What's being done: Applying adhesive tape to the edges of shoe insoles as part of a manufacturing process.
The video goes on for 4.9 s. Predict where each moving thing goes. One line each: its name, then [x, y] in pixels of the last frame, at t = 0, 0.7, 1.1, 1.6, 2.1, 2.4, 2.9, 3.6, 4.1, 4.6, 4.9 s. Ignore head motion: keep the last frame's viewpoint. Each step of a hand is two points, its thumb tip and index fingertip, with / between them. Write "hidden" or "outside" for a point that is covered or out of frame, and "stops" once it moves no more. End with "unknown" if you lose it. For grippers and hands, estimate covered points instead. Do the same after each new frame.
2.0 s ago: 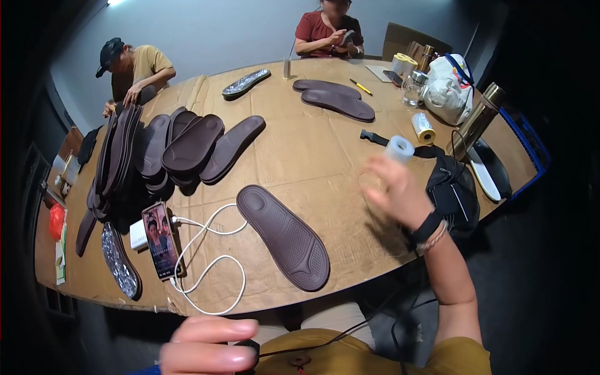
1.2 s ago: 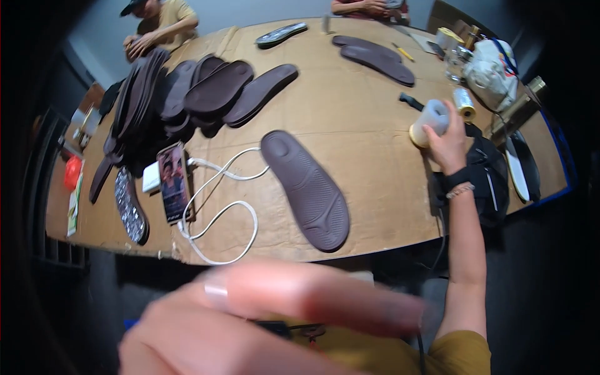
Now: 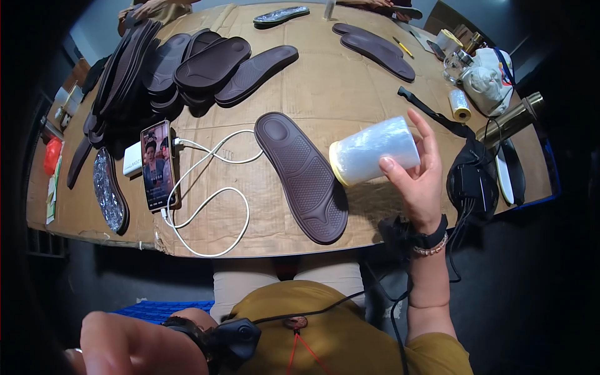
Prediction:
roll of clear masking film with yellow tape edge: [374, 151] [343, 214] [344, 229] [339, 223] [340, 221] [349, 223] [355, 227] [377, 225] [421, 250] [411, 250] [389, 244]
dark brown shoe insole: [303, 177] [303, 177] [303, 177] [303, 177] [303, 177] [303, 177] [303, 177] [328, 172] [298, 178] [267, 206] [262, 205]
right hand: [379, 159]/[407, 111] [367, 202]/[356, 176] [351, 213]/[327, 181] [350, 219]/[344, 171] [341, 228]/[350, 175] [340, 227]/[356, 176] [339, 233]/[356, 194] [362, 236]/[391, 188] [438, 284]/[453, 208] [427, 278]/[433, 203] [390, 265]/[400, 203]

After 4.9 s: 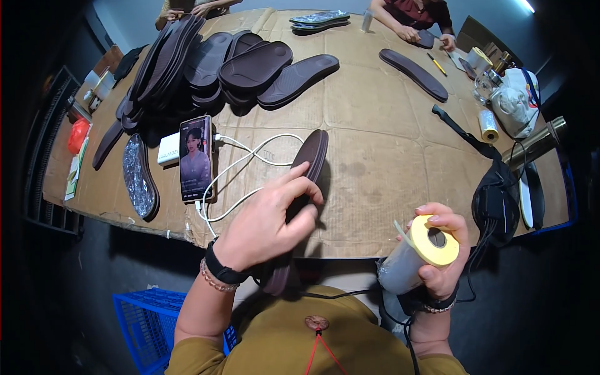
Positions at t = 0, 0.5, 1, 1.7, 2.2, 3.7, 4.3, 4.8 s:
roll of clear masking film with yellow tape edge: [417, 255] [410, 255] [415, 255] [408, 238] [400, 238] [392, 245] [404, 235] [403, 232]
dark brown shoe insole: [298, 208] [292, 186] [322, 249] [325, 205] [319, 224] [328, 216] [332, 213] [333, 214]
left hand: [302, 214]/[314, 200] [271, 188]/[266, 152] [314, 228]/[335, 223] [272, 225]/[306, 227] outside [344, 232]/[354, 211] [345, 219]/[340, 217] [347, 213]/[339, 215]
right hand: [417, 274]/[430, 217] [409, 269]/[419, 216] [434, 277]/[424, 196] [420, 218]/[410, 194] [418, 221]/[409, 192] [386, 257]/[388, 208] [386, 245]/[408, 207] [386, 242]/[403, 207]

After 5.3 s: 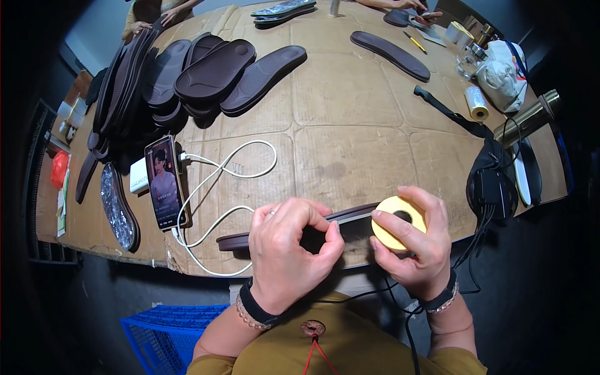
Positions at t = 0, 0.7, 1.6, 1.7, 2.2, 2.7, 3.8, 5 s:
roll of clear masking film with yellow tape edge: [397, 232] [397, 233] [403, 241] [404, 241] [400, 241] [397, 237] [398, 245] [395, 241]
left hand: [329, 226]/[319, 231] [326, 227]/[319, 232] [343, 226]/[332, 230] [344, 225]/[333, 230] [332, 230]/[322, 236] [329, 232]/[320, 238] [328, 238]/[320, 241] [327, 251]/[338, 234]
right hand: [378, 241]/[376, 215] [377, 246]/[375, 219] [385, 257]/[388, 227] [385, 257]/[389, 227] [375, 257]/[377, 224] [374, 252]/[376, 222] [375, 260]/[375, 229] [373, 253]/[375, 223]

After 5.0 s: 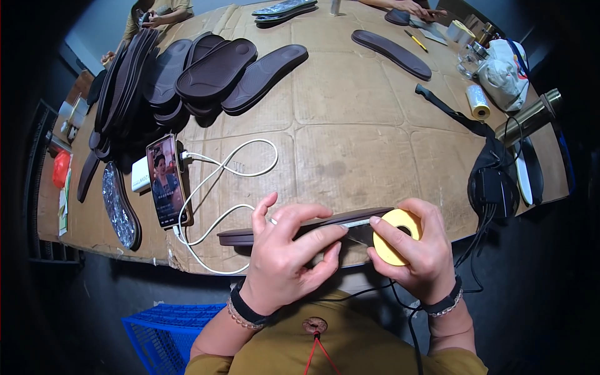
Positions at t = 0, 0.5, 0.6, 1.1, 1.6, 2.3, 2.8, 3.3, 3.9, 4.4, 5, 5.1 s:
roll of clear masking film with yellow tape edge: [396, 240] [406, 236] [405, 238] [405, 238] [407, 246] [400, 270] [399, 267] [395, 263] [397, 245] [398, 258] [391, 260] [391, 258]
left hand: [328, 249]/[338, 232] [307, 248]/[333, 228] [304, 247]/[329, 231] [302, 252]/[327, 241] [307, 254]/[339, 235] [310, 263]/[341, 248] [310, 265]/[343, 250] [307, 258]/[338, 241] [349, 245]/[352, 210] [299, 233]/[303, 182] [324, 237]/[315, 199] [320, 240]/[317, 202]
right hand: [374, 252]/[375, 221] [384, 239]/[398, 208] [383, 238]/[398, 208] [384, 231]/[401, 208] [391, 228]/[405, 215] [389, 245]/[405, 238] [389, 239]/[403, 233] [382, 231]/[381, 213] [379, 215]/[371, 203] [389, 220]/[382, 210] [380, 222]/[376, 212] [381, 222]/[376, 211]

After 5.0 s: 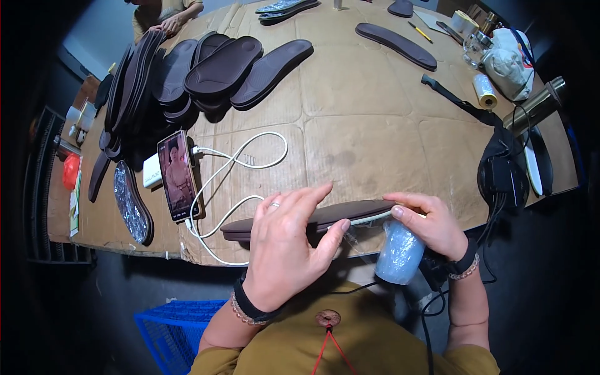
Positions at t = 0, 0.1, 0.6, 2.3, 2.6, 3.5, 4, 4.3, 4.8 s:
roll of clear masking film with yellow tape edge: [402, 248] [403, 247] [404, 248] [411, 292] [416, 271] [413, 257] [411, 250] [414, 248] [417, 252]
left hand: [335, 225]/[326, 187] [332, 227]/[328, 190] [319, 234]/[318, 221] [322, 244]/[332, 233] [320, 244]/[333, 233] stops
right hand: [391, 211]/[387, 201] [392, 210]/[387, 200] [400, 215]/[408, 207] [409, 279]/[420, 251] [421, 248]/[427, 230] unknown

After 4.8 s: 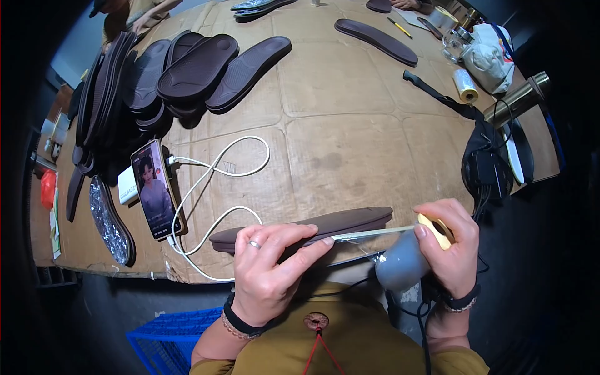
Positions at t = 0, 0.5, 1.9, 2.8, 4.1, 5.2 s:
roll of clear masking film with yellow tape edge: [412, 253] [404, 250] [391, 254] [409, 251] [414, 256] [394, 259]
dark brown shoe insole: [303, 230] [304, 229] [314, 226] [311, 227] [319, 225] [311, 224]
left hand: [310, 258]/[326, 242] [310, 258]/[328, 241] [295, 246]/[313, 237] [290, 250]/[311, 239] [361, 218]/[356, 216] [326, 228]/[326, 223]
right hand: [416, 229]/[421, 211] [407, 223]/[413, 209] [387, 224]/[391, 215] [408, 232]/[417, 219] [416, 235]/[422, 219] [397, 230]/[399, 210]

